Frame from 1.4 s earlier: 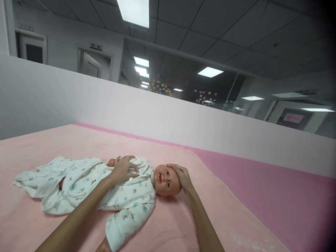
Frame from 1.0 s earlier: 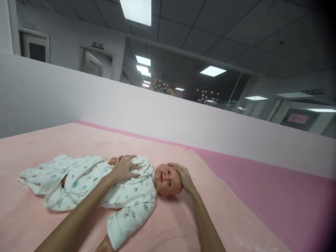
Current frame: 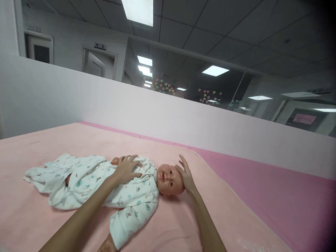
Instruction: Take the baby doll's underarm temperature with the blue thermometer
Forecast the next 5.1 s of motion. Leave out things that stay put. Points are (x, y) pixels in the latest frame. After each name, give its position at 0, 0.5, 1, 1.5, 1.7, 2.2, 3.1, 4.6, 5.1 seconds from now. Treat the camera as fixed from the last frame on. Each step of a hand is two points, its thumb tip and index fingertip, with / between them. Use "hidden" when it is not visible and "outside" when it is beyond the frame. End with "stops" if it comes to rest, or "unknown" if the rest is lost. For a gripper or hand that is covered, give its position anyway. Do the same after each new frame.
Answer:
left hand: (140, 174)/(141, 168) (142, 170)/(141, 164) (143, 170)/(141, 164) (139, 160)/(140, 164) (138, 158)/(140, 163) (139, 159)/(139, 164) (142, 173)/(139, 171) (141, 162)/(146, 158) (142, 164)/(148, 159)
right hand: (177, 165)/(176, 156) (175, 165)/(171, 165) (178, 162)/(172, 163) (155, 179)/(150, 171) (145, 179)/(140, 174) (148, 177)/(143, 177) (161, 170)/(160, 165) (163, 171)/(161, 172) (165, 174)/(161, 179)

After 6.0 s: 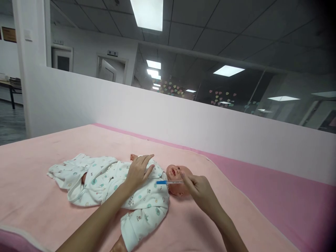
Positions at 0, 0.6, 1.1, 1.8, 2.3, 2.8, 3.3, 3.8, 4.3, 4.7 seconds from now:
blue-tipped thermometer: (171, 182) (194, 214) (192, 217) (188, 220) stops
left hand: (153, 165)/(155, 155) (163, 182)/(167, 178) (159, 178)/(163, 177) (156, 173)/(162, 172) (158, 179)/(163, 177) (157, 177)/(159, 176) (157, 177)/(160, 176) (157, 176)/(160, 178) (155, 176)/(161, 175) (158, 177)/(161, 177)
right hand: (188, 172)/(201, 189) (202, 214)/(205, 227) (173, 186)/(175, 193) (165, 182)/(163, 173) (163, 178)/(164, 174) (163, 178)/(163, 173) (163, 177)/(162, 175) (163, 177)/(162, 175) (164, 179)/(162, 180) (164, 179)/(162, 179)

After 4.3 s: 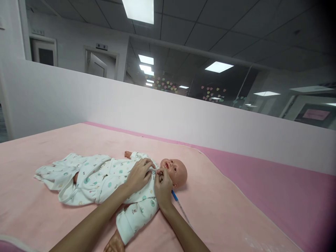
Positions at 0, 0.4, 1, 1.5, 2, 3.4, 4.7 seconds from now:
left hand: (149, 171)/(155, 169) (152, 171)/(155, 171) (141, 173)/(143, 168) (136, 172)/(141, 169) (136, 172)/(139, 172) (125, 177)/(128, 172) (122, 170)/(125, 174)
right hand: (158, 173)/(156, 173) (158, 172)/(156, 173) (144, 170)/(140, 166) (146, 170)/(142, 171) (145, 170)/(142, 171) (143, 171)/(138, 171) (140, 170)/(140, 172)

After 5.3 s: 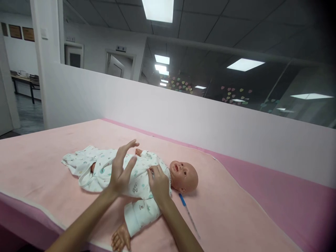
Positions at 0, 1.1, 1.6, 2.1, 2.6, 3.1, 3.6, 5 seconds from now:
blue-tipped thermometer: (190, 215) (190, 215) (190, 215) (190, 214) (196, 178) (219, 214) (180, 212) hidden
right hand: (150, 169)/(149, 171) (149, 169)/(149, 170) (158, 169)/(157, 167) (198, 229)/(196, 231) (223, 171)/(214, 174) (237, 199)/(226, 195) (186, 223)/(184, 228) (163, 170)/(159, 166)

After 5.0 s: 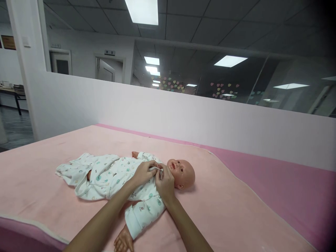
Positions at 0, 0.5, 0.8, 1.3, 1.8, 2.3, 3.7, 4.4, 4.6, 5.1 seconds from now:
left hand: (156, 170)/(161, 169) (147, 163)/(149, 166) (146, 175)/(149, 174) (148, 177)/(151, 174) (146, 176)/(151, 172) (146, 169)/(150, 169) (132, 174)/(132, 176) (133, 172)/(130, 176) (135, 175)/(132, 175) (132, 174)/(131, 174)

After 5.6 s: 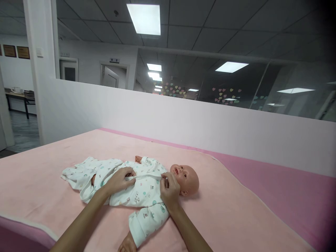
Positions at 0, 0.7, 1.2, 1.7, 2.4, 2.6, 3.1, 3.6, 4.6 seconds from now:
blue-tipped thermometer: hidden hidden hidden (179, 212) (167, 178) hidden hidden hidden hidden
left hand: (134, 179)/(134, 179) (138, 167)/(139, 167) (163, 175)/(167, 175) (162, 169)/(165, 169) (156, 163)/(158, 167) (156, 162)/(158, 164) (146, 155)/(148, 152) (149, 162)/(153, 161) (151, 171)/(151, 166)
right hand: (165, 178)/(161, 177) (164, 180)/(160, 180) (164, 185)/(161, 189) (186, 214)/(184, 216) (173, 177)/(171, 179) (162, 173)/(159, 175) (159, 173)/(156, 173) (158, 173)/(155, 174) (161, 176)/(158, 176)

